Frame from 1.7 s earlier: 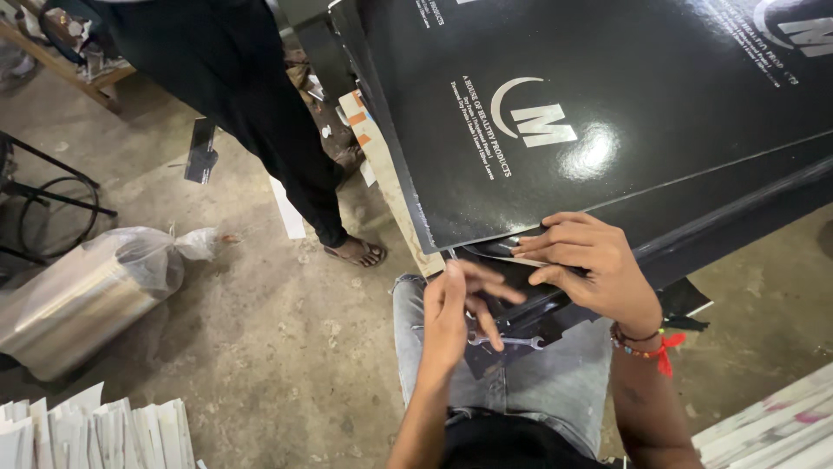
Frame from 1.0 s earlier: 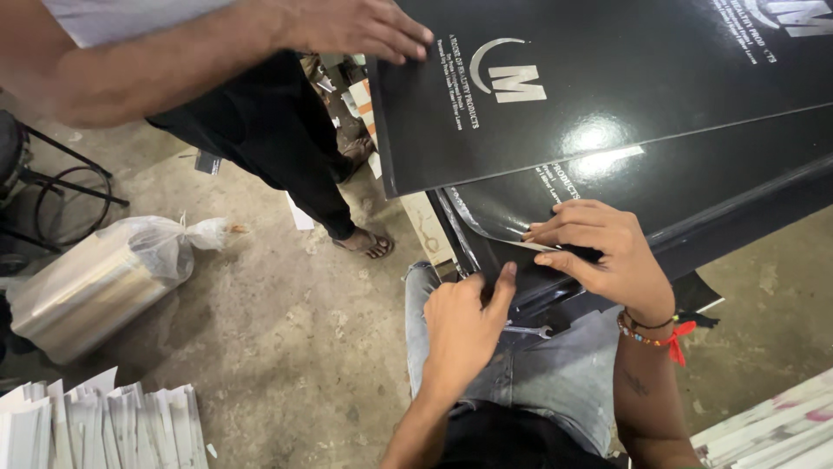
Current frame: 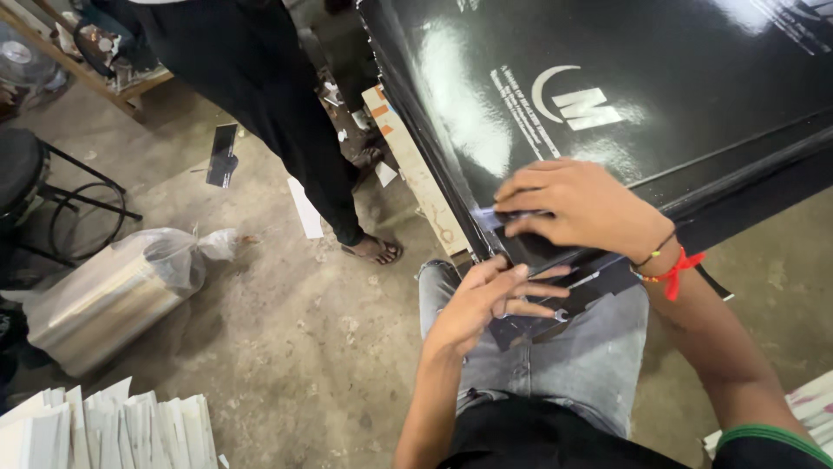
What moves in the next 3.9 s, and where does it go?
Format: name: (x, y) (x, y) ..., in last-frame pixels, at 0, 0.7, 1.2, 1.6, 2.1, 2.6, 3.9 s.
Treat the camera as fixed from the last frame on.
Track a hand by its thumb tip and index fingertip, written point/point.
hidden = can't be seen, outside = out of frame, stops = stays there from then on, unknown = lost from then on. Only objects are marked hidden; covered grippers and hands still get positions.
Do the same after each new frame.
glossy black printed sheet: hidden hidden (663, 170) (676, 133) (636, 28) (611, 45) (593, 54)
left hand: (521, 265)/(537, 264) (522, 238)/(536, 239) (521, 239)/(527, 254) (522, 253)/(536, 255) (516, 250)/(532, 239) stops
right hand: (524, 212)/(513, 202) (547, 254)/(540, 215) (545, 241)/(539, 215) (551, 212)/(558, 201) (599, 160)/(599, 145) (528, 237)/(520, 213) (561, 237)/(564, 216)

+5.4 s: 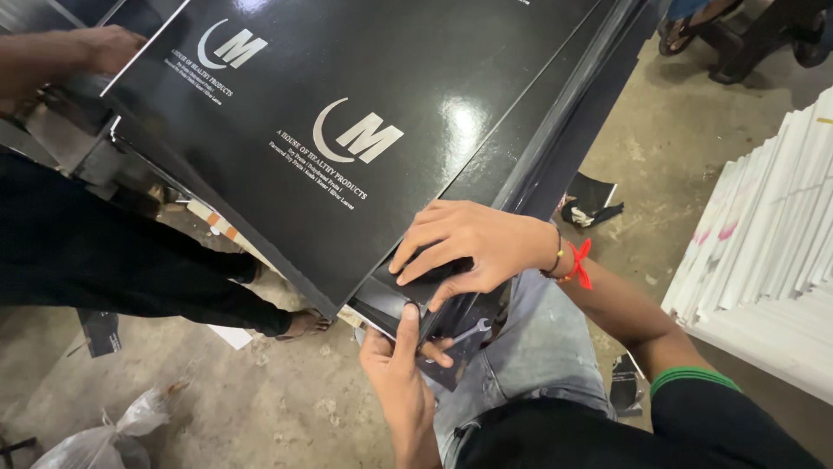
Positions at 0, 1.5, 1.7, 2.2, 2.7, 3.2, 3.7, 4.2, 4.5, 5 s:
glossy black printed sheet: (495, 163) (435, 138) (397, 122) (381, 141) (365, 109) (365, 109) (365, 109) hidden hidden hidden
glossy black printed sheet: hidden hidden hidden hidden hidden (497, 153) (491, 130) (408, 126) (401, 123) (368, 132)
left hand: (407, 311)/(409, 303) (417, 305)/(425, 302) (423, 302)/(433, 306) (421, 306)/(431, 297) (420, 300)/(427, 287) (415, 300)/(426, 293) (389, 301)/(420, 298) (396, 291)/(426, 287) (404, 292)/(429, 300) (433, 303)/(440, 294)
right hand: (437, 312)/(408, 283) (443, 259)/(402, 262) (428, 203)/(386, 209) (426, 308)/(389, 273) (444, 298)/(426, 269) (446, 297)/(431, 267) (443, 284)/(432, 265) (439, 293)/(423, 262) (424, 229)/(428, 216) (385, 273)/(360, 257)

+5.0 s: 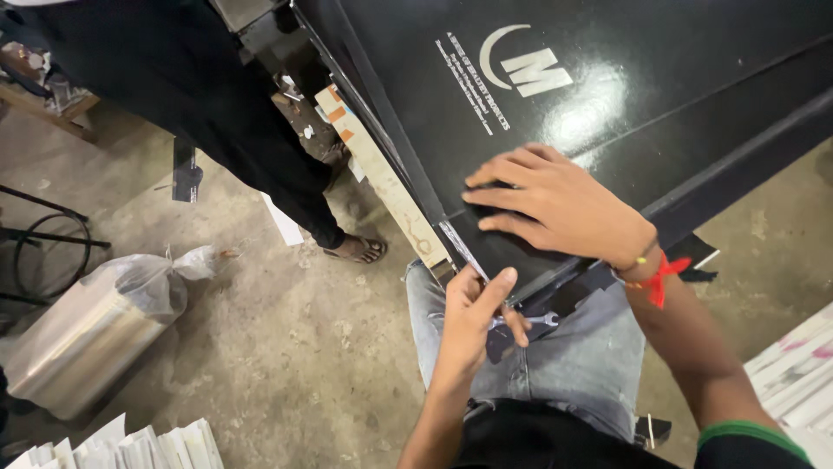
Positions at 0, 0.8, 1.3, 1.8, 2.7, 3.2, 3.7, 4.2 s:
glossy black printed sheet: (547, 72) (541, 44) (541, 44) hidden hidden hidden hidden hidden
glossy black printed sheet: hidden (639, 134) (636, 133) (573, 52) (554, 75) (555, 66) (537, 49) hidden
glossy black printed sheet: hidden hidden hidden hidden hidden hidden (625, 139) (582, 99)
left hand: (509, 272)/(516, 267) (491, 260)/(501, 270) (506, 262)/(509, 258) (506, 273)/(507, 267) (508, 271)/(511, 268) (512, 266)/(517, 268) (507, 265)/(514, 268) (493, 261)/(509, 256)
right hand: (484, 221)/(469, 195) (534, 274)/(515, 217) (537, 224)/(529, 204) (620, 128)/(614, 134) (524, 264)/(513, 221) (498, 220)/(492, 196) (554, 262)/(546, 226) (551, 229)/(547, 210)

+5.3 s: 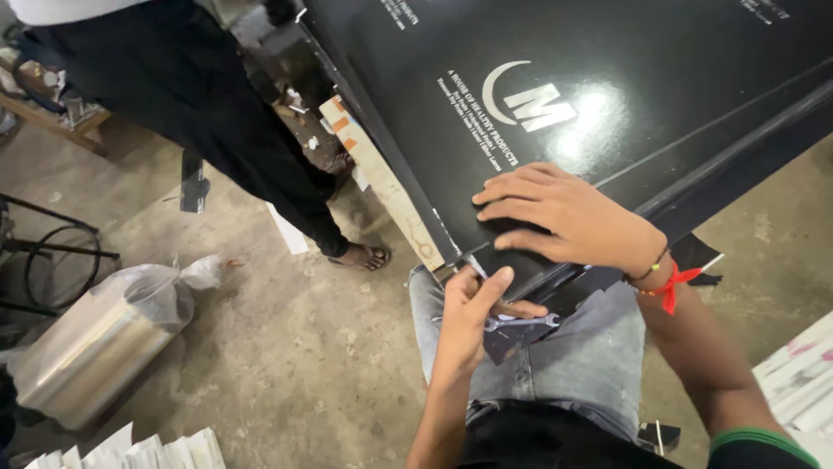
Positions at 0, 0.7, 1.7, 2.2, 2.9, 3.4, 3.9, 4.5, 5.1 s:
glossy black printed sheet: (560, 85) (553, 55) hidden hidden hidden hidden hidden hidden hidden
glossy black printed sheet: hidden (761, 134) (614, 63) (587, 63) outside outside outside hidden hidden
glossy black printed sheet: hidden hidden hidden hidden (688, 153) (662, 139) (664, 109) (590, 45) (604, 40)
left hand: (505, 269)/(516, 264) (481, 271)/(489, 270) (493, 271)/(502, 258) (490, 268)/(500, 265) (471, 268)/(481, 274) (458, 266)/(480, 273) (436, 260)/(462, 269) (487, 281)/(491, 267) (491, 270)/(492, 269)
right hand: (500, 252)/(487, 221) (531, 282)/(527, 234) (588, 151)/(591, 142) (482, 259)/(477, 221) (528, 289)/(531, 236) (524, 263)/(541, 233) (519, 255)/(533, 220) (523, 188)/(510, 147) (529, 286)/(518, 243)

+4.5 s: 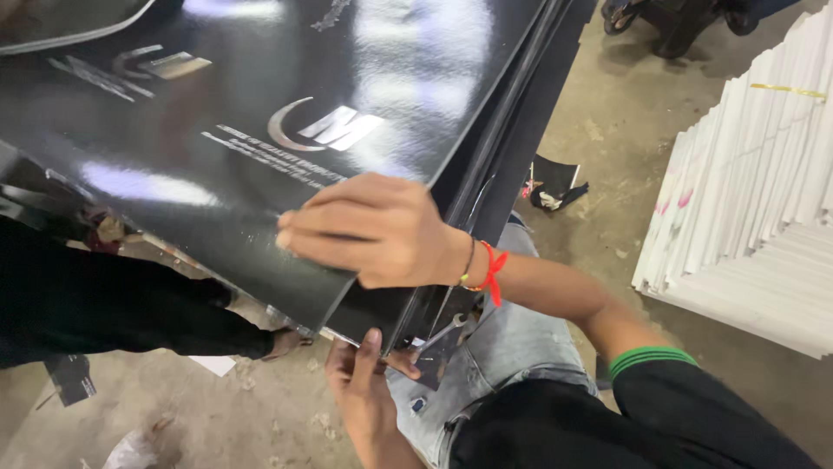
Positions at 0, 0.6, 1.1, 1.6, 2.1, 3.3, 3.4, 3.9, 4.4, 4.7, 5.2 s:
glossy black printed sheet: (299, 124) (298, 122) (277, 120) (277, 120) (277, 120) hidden hidden hidden hidden hidden hidden
glossy black printed sheet: hidden hidden (438, 182) (415, 173) (367, 152) (340, 155) (337, 157) (334, 156) (334, 156) hidden hidden
glossy black printed sheet: hidden hidden hidden hidden hidden hidden hidden hidden (384, 151) (356, 154) (350, 145)
left hand: (375, 333)/(375, 315) (373, 322)/(377, 317) (352, 330)/(372, 318) (358, 317)/(376, 310) (366, 314)/(383, 310) (386, 303)/(402, 297) (386, 298)/(395, 291) (374, 300)/(388, 289) (346, 306)/(395, 304) (356, 306)/(391, 298) (385, 300)/(392, 280)
right hand: (336, 255)/(289, 238) (394, 335)/(364, 302) (387, 313)/(379, 286) (385, 300)/(376, 284) (388, 297)/(375, 283) (392, 288)/(376, 267) (403, 296)/(380, 269) (409, 304)/(386, 277) (402, 291)/(386, 269) (410, 274)/(366, 267) (380, 256)/(319, 255)

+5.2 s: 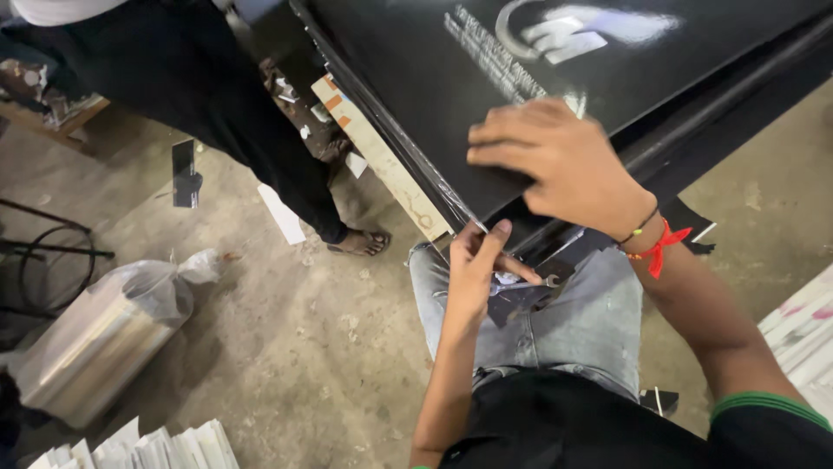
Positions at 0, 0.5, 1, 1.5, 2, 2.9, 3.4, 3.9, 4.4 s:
glossy black printed sheet: (560, 59) (467, 85) (459, 68) (468, 43) hidden hidden hidden hidden hidden
glossy black printed sheet: hidden hidden hidden (584, 101) (548, 72) (518, 74) outside stops
glossy black printed sheet: hidden hidden hidden hidden hidden hidden (621, 91) (614, 73) (593, 53)
left hand: (503, 225)/(513, 212) (491, 206)/(504, 201) (511, 217)/(521, 215) (506, 207)/(508, 215) (482, 215)/(496, 219) (494, 200)/(506, 196) (514, 218)/(508, 212) (499, 221)/(500, 217) (487, 213)/(507, 207)
right hand: (529, 177)/(481, 148) (506, 184)/(497, 155) (500, 181)/(496, 167) (526, 221)/(511, 169) (528, 181)/(530, 168) (458, 175)/(448, 155) (510, 173)/(514, 163) (519, 209)/(509, 170) (526, 170)/(522, 158)

